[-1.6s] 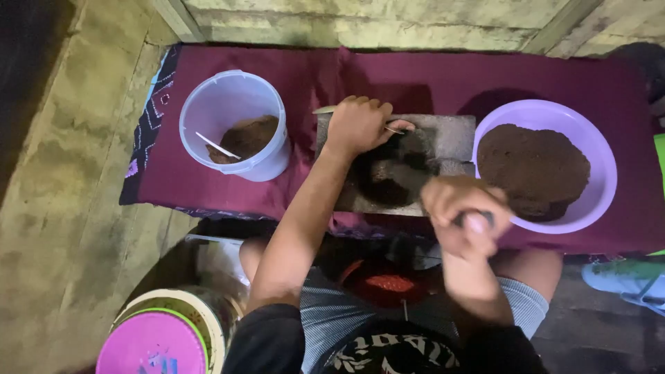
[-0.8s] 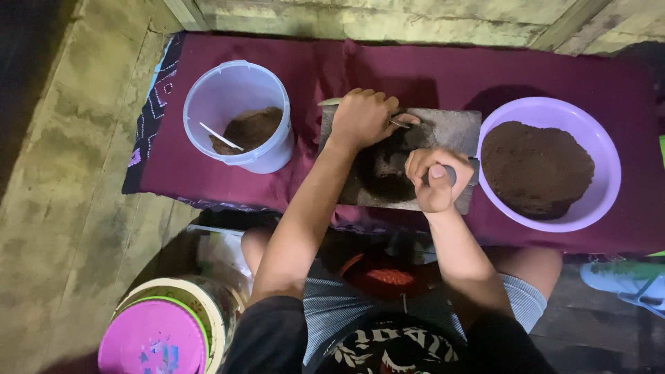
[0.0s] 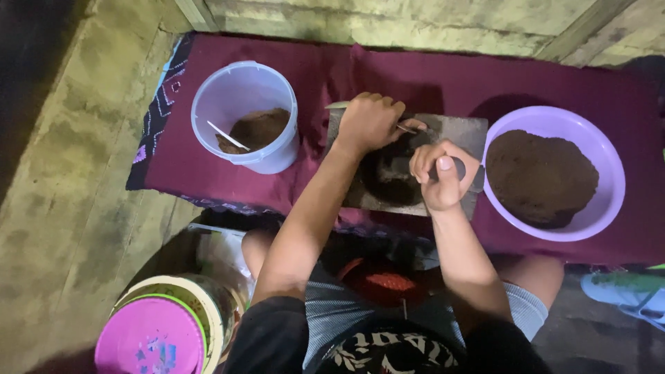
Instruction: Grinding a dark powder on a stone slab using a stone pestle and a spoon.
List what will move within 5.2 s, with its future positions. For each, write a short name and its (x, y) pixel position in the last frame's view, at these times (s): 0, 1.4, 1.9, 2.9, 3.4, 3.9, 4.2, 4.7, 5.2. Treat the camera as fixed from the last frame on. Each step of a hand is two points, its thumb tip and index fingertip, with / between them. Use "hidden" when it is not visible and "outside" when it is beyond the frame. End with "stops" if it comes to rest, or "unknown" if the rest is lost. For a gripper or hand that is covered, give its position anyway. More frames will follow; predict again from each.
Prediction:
dark stone pestle: (428, 167) (432, 191) (425, 179) (420, 175) (424, 185) (427, 183) (426, 187) (454, 183) (430, 180)
left hand: (412, 125)/(393, 117) (417, 126)/(394, 117) (414, 126)/(393, 116) (419, 125)/(389, 120) (421, 125)/(391, 116) stops
right hand: (439, 157)/(423, 173) (437, 175)/(435, 207) (427, 160)/(427, 176) (420, 160)/(434, 185) (429, 176)/(438, 199) (432, 177)/(446, 194) (431, 181)/(443, 202) (473, 187)/(480, 198) (444, 172)/(450, 191)

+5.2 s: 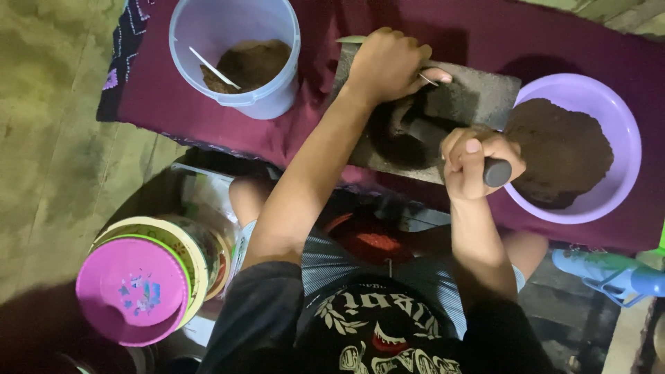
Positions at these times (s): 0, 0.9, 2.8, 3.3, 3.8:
dark stone pestle: (452, 149) (442, 147) (457, 137) (448, 158) (440, 137)
right hand: (471, 141)/(471, 163) (455, 140)/(455, 166) (463, 123)/(468, 142) (456, 147)/(459, 176) (450, 111)/(455, 147)

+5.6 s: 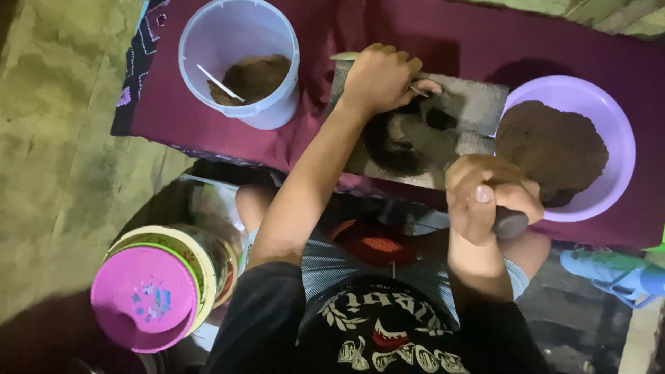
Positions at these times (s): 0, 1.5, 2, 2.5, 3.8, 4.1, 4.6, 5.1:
dark stone pestle: (455, 172) (426, 153) (470, 188) (433, 157) (430, 169) (452, 177) (423, 155) (452, 162)
right hand: (481, 174)/(493, 198) (431, 140)/(439, 167) (507, 205)/(514, 220) (431, 147)/(441, 176) (425, 165)/(433, 192) (463, 179)/(457, 204) (417, 153)/(428, 179) (477, 178)/(478, 195)

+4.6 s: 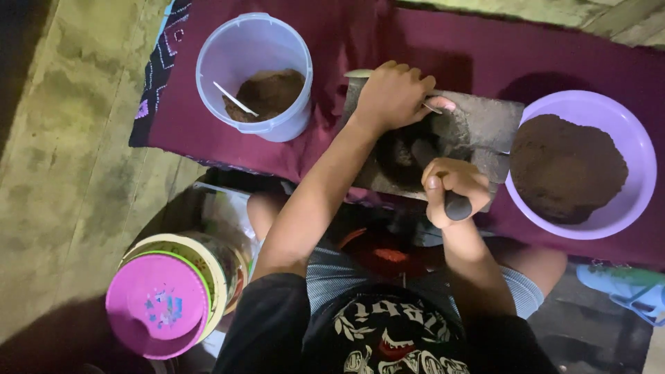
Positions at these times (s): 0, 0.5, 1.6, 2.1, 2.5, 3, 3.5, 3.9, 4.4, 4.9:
dark stone pestle: (437, 176) (468, 186) (449, 182) (446, 181) (468, 207) (440, 172) (454, 197) (438, 176) (445, 206) (425, 174)
right hand: (432, 174)/(442, 199) (495, 205)/(495, 221) (511, 197)/(516, 205) (434, 173)/(442, 201) (517, 241)/(512, 244) (441, 161)/(448, 192) (477, 207)/(481, 233) (446, 169)/(452, 192) (468, 224)/(477, 245) (428, 163)/(441, 185)

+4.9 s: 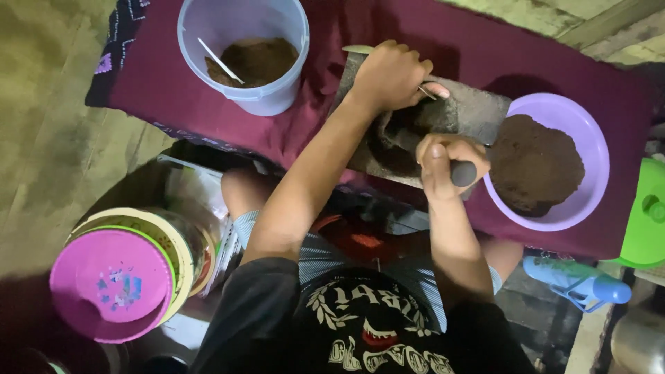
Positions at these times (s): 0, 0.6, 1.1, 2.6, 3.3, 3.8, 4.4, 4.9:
dark stone pestle: (428, 154) (442, 170) (439, 153) (452, 181) (451, 164) (467, 185) (449, 174) (477, 189)
left hand: (448, 95)/(414, 74) (448, 97)/(413, 77) (433, 96)/(415, 78) (443, 99)/(410, 80) (445, 99)/(413, 78) (441, 101)/(410, 82) (435, 100)/(415, 80) (430, 98)/(411, 84)
right hand: (433, 142)/(440, 167) (463, 176)/(459, 199) (449, 143)/(450, 166) (471, 183)/(465, 204) (464, 160)/(466, 183) (491, 197)/(489, 213) (456, 174)/(449, 199) (490, 191)/(480, 211)

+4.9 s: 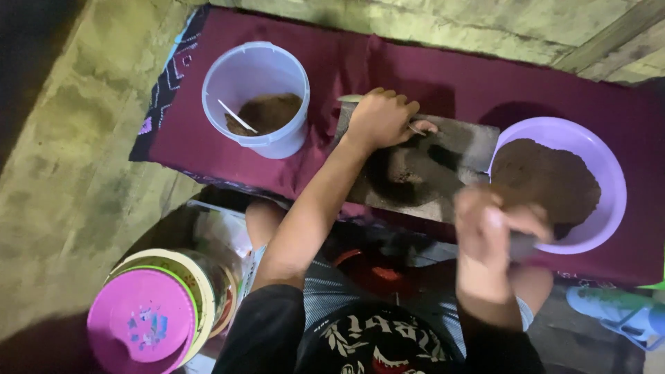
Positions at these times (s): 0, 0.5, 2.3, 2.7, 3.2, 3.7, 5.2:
dark stone pestle: (468, 203) (437, 187) (434, 164) (456, 147) (473, 128) (469, 138) (470, 139)
metal spoon: (381, 109) (382, 108) (384, 104) (385, 101) (398, 114) (400, 136) (419, 161)
left hand: (424, 127)/(406, 116) (428, 128)/(408, 114) (437, 120)/(406, 109) (433, 118)/(407, 107) (425, 121)/(410, 100) (404, 137)/(397, 131) (394, 170)/(401, 169)
right hand: (480, 203)/(475, 224) (438, 174)/(440, 204) (442, 143)/(452, 172) (428, 134)/(445, 137) (455, 114)/(465, 125) (450, 120)/(459, 131) (447, 121)/(458, 134)

